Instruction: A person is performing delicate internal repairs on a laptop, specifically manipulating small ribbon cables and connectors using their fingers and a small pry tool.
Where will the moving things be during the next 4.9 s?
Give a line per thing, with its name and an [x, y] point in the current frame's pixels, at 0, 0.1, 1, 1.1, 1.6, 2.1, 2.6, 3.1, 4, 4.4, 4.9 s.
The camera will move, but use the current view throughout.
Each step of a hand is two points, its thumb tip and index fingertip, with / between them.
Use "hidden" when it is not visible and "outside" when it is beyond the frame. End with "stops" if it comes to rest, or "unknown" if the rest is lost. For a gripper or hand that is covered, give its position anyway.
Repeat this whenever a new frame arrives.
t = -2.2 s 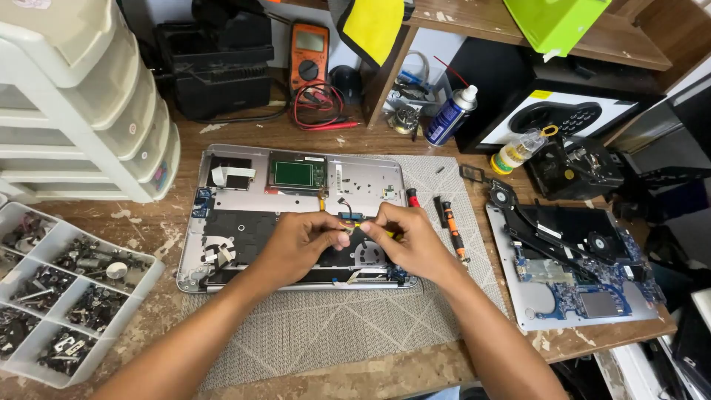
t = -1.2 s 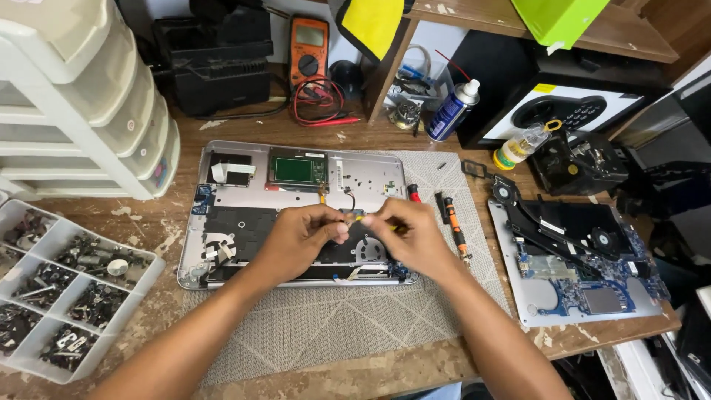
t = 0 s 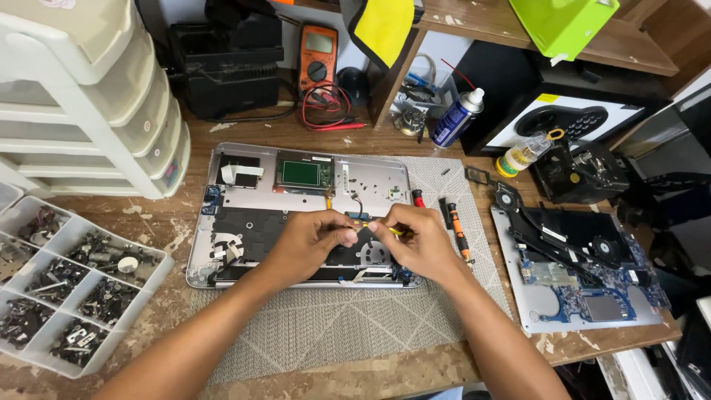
small yellow-handled brush: [389, 230] [388, 231] [384, 231] [385, 231] [384, 230] [387, 227] [388, 233] [399, 219] [380, 247] [385, 232] [380, 239]
small connector with black cable: [357, 223] [356, 224] [357, 225] [357, 225] [357, 225] [355, 216] [359, 226] [358, 229] [359, 238] stops
right hand: [372, 225]/[385, 237] [370, 227]/[383, 239] [366, 226]/[378, 236] [369, 224]/[383, 237] [369, 225]/[381, 238] [370, 222]/[385, 236] [366, 229]/[380, 241] [385, 212]/[391, 222] [367, 239]/[374, 256] [380, 226]/[384, 243] [370, 234]/[378, 250]

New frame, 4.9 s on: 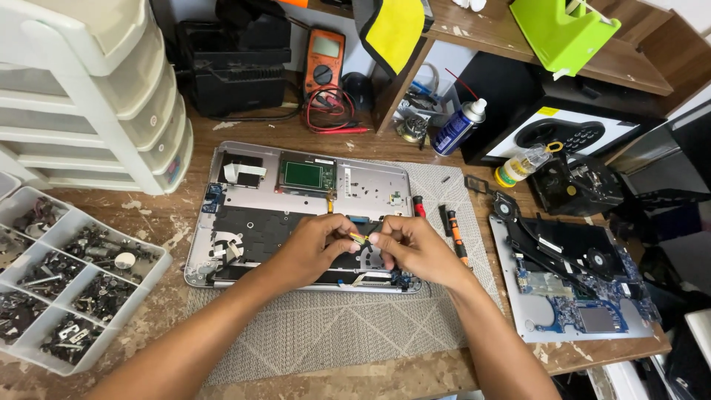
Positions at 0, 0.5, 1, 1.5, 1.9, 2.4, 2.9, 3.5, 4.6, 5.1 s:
small yellow-handled brush: [381, 243] [388, 234] [389, 240] [389, 238] [389, 238] [392, 237] [398, 229] [393, 240] stops
small connector with black cable: [360, 240] [364, 240] [359, 238] [357, 234] [358, 233] [361, 232] [358, 227] [355, 221] [358, 228] [360, 236]
left hand: [356, 245]/[357, 240] [357, 248]/[360, 244] [355, 245]/[357, 244] [354, 247]/[355, 243] [360, 245]/[357, 239] [354, 238]/[358, 235] [351, 236]/[358, 231] [353, 231]/[353, 219] [357, 242]/[356, 224] [356, 252]/[359, 232]
right hand: [371, 238]/[379, 254] [377, 233]/[382, 248] [370, 240]/[386, 252] [365, 235]/[381, 248] [366, 234]/[358, 234] [366, 238]/[360, 230] [372, 225]/[370, 223] [365, 237]/[365, 237] stops

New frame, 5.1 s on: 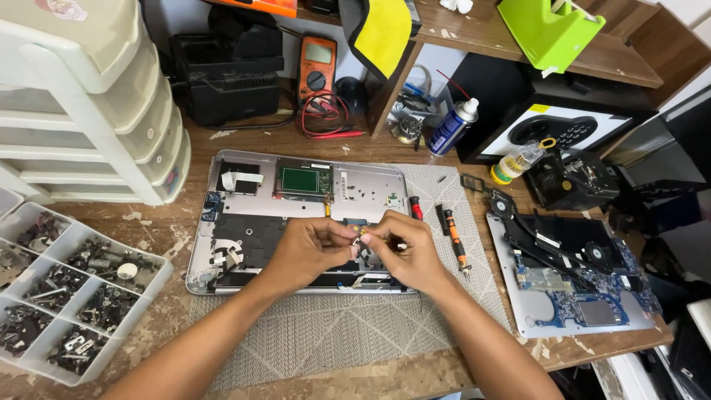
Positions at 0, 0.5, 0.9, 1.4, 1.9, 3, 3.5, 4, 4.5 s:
right hand: [363, 236]/[365, 243] [361, 238]/[362, 237] [364, 236]/[367, 240] [362, 242]/[368, 248] [370, 234]/[371, 241] [373, 235]/[378, 241] [367, 241]/[375, 249] [374, 231]/[378, 239] [373, 229]/[376, 232]

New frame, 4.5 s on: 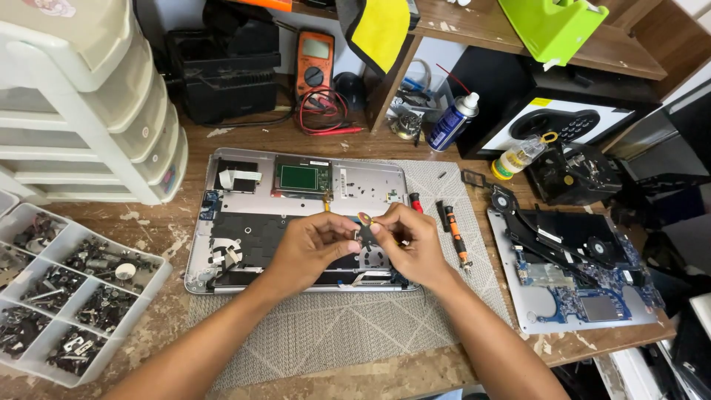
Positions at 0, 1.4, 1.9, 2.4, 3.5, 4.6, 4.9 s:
left hand: [359, 246]/[358, 227] [359, 252]/[361, 238] [360, 250]/[362, 236] [363, 247]/[364, 240] [363, 250]/[365, 242] [363, 246]/[363, 238] [362, 246]/[362, 235]
right hand: [373, 226]/[376, 229] [363, 242]/[368, 249] [369, 238]/[378, 248] [369, 245]/[379, 253] [368, 243]/[378, 252] [365, 239]/[372, 248] [372, 241]/[380, 247]

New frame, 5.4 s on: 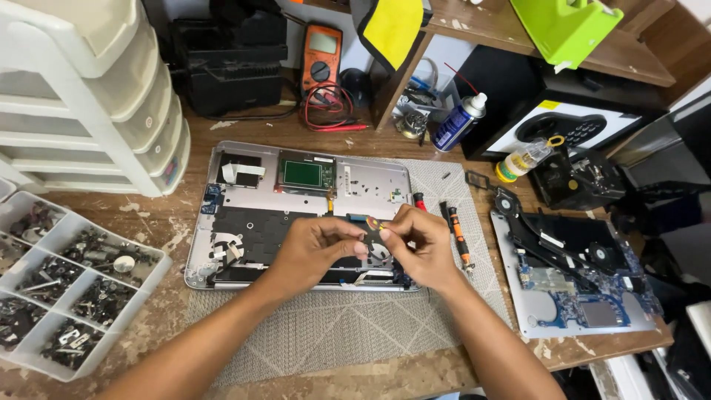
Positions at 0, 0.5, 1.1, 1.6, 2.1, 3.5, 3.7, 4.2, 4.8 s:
small yellow-handled brush: [394, 237] [391, 242] [398, 230] [413, 229] [391, 259] [389, 269] [385, 267] [386, 258] [390, 248]
right hand: [381, 228]/[388, 240] [371, 241]/[381, 249] [384, 222]/[387, 230] [396, 218]/[395, 220] [375, 236]/[382, 248] [372, 240]/[376, 248] [370, 241]/[370, 248] [373, 237]/[368, 240] [370, 240]/[377, 246]

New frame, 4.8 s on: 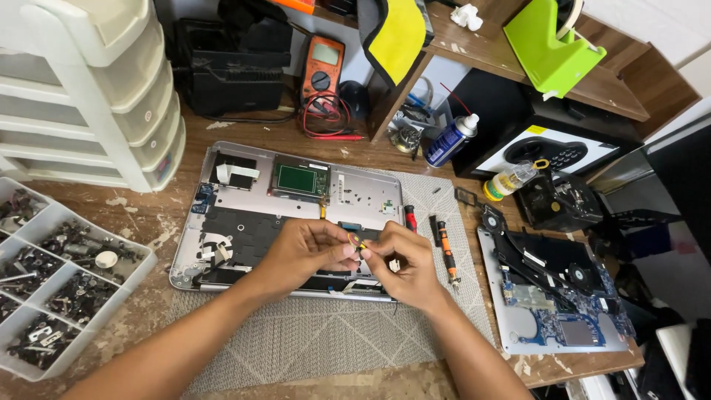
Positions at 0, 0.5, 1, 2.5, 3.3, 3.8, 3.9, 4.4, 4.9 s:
right hand: [362, 249]/[368, 255] [366, 245]/[371, 254] [368, 241]/[371, 248] [367, 245]/[372, 255] [365, 242]/[369, 249] [367, 245]/[369, 252] [371, 246]/[372, 253] [366, 242]/[368, 248] [377, 234]/[376, 241]

